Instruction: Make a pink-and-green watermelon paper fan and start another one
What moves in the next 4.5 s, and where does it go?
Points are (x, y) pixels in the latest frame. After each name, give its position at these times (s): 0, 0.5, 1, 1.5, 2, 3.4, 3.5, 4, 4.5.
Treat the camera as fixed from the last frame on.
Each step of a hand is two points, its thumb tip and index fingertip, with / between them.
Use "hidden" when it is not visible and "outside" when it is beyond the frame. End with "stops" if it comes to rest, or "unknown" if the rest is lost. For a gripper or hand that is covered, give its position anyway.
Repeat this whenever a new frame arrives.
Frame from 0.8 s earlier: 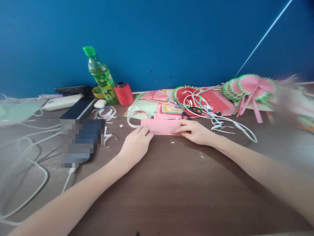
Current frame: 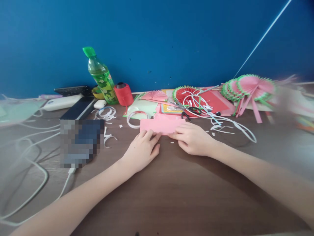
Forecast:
left hand: (158, 145)/(161, 133) (151, 137)/(154, 135) (149, 132)/(150, 136) (148, 132)/(150, 135) (147, 133)/(149, 135) (148, 135)/(151, 137) (152, 137)/(154, 136) (159, 144)/(161, 133) (154, 140)/(155, 133)
right hand: (178, 138)/(168, 137) (183, 137)/(178, 140) (176, 132)/(175, 135) (176, 130)/(176, 133) (174, 133)/(175, 134) (173, 128)/(173, 130) (173, 128)/(168, 130) (174, 137)/(165, 134) (185, 133)/(185, 139)

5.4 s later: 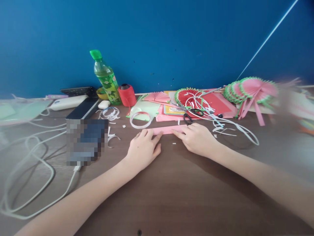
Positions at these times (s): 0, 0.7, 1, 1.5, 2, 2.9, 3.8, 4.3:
white double-sided tape roll: (141, 119) (141, 119) (141, 119) (141, 119) (140, 118) (155, 104) (156, 113) (158, 112)
left hand: (159, 144)/(161, 133) (156, 140)/(160, 132) (156, 139)/(159, 133) (154, 139)/(156, 135) (142, 126)/(143, 125) (164, 113)/(161, 104) (163, 112)/(158, 108) (163, 111)/(157, 106)
right hand: (183, 137)/(173, 132) (194, 130)/(189, 133) (192, 126)/(188, 130) (177, 129)/(178, 130) (178, 128)/(173, 130) (161, 106)/(162, 101) (165, 100)/(165, 95) (159, 110)/(163, 109)

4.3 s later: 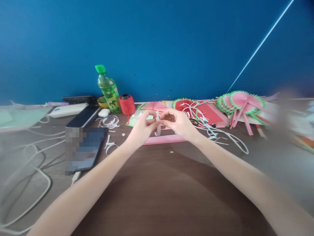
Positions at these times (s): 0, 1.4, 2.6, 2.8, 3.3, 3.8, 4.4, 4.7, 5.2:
white double-sided tape roll: (158, 123) (156, 123) (154, 123) (155, 123) (154, 121) (153, 120) (152, 118) stops
left hand: (162, 122)/(157, 118) (159, 121)/(155, 116) (157, 119)/(155, 121) (158, 120)/(158, 119) (157, 123)/(158, 117) (156, 119)/(158, 114) (159, 124)/(160, 113) (158, 121)/(156, 112) (155, 120)/(156, 111)
right hand: (159, 122)/(162, 121) (159, 122)/(161, 124) (159, 125)/(160, 127) (158, 124)/(161, 125) (158, 126)/(160, 129) (157, 128)/(159, 131) (157, 128)/(160, 129) (159, 128)/(160, 132) (158, 130)/(162, 128)

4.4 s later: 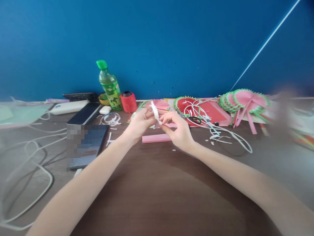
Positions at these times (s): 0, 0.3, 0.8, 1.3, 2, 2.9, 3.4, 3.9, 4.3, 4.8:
white double-sided tape roll: (155, 115) (153, 115) (154, 115) (152, 117) (154, 115) (159, 121) (160, 122) (159, 123) (157, 121) (132, 126)
left hand: (162, 122)/(164, 111) (161, 119)/(159, 109) (158, 117)/(158, 108) (153, 112)/(153, 108) (157, 119)/(154, 104) (161, 127)/(168, 114) (162, 125)/(173, 119) (161, 127)/(172, 119) (156, 124)/(164, 118) (132, 134)/(133, 131)
right hand: (160, 125)/(163, 126) (162, 126)/(163, 129) (161, 128)/(165, 125) (159, 131)/(162, 130) (161, 127)/(166, 125) (173, 106)/(172, 105) (172, 107)/(174, 110) (173, 111)/(173, 113) (173, 107)/(175, 108) (167, 144)/(166, 139)

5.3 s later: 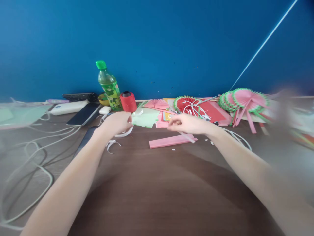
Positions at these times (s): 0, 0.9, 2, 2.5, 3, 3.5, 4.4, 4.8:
piece of white tape: hidden (159, 132) (160, 140) stops
left hand: (134, 126)/(132, 126) (157, 134)/(153, 139) (154, 143)/(149, 145) (154, 143)/(150, 144) (154, 143)/(149, 145) (155, 143)/(147, 144) stops
right hand: (169, 130)/(170, 131) (165, 129)/(168, 128) (167, 139)/(169, 140) (169, 140)/(170, 141) (169, 140)/(170, 141) (169, 140)/(170, 141) (166, 139)/(171, 140) (168, 140)/(175, 138)

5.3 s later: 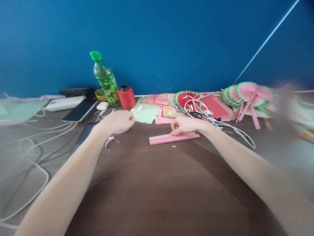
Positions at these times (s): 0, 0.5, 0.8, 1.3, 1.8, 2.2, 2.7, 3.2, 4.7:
white double-sided tape roll: (121, 127) (128, 121) (134, 118) (151, 120) (151, 121) (153, 121) (152, 115) (154, 112) (125, 124)
piece of white tape: hidden hidden hidden hidden hidden hidden hidden (162, 116) (167, 108)
right hand: (172, 136)/(177, 133) (171, 130)/(173, 130) (167, 113)/(161, 113) (162, 114)/(159, 113) (162, 117)/(166, 117) (163, 118)/(166, 112) (166, 116)/(165, 107) (169, 111)/(167, 101) (172, 104)/(174, 101)

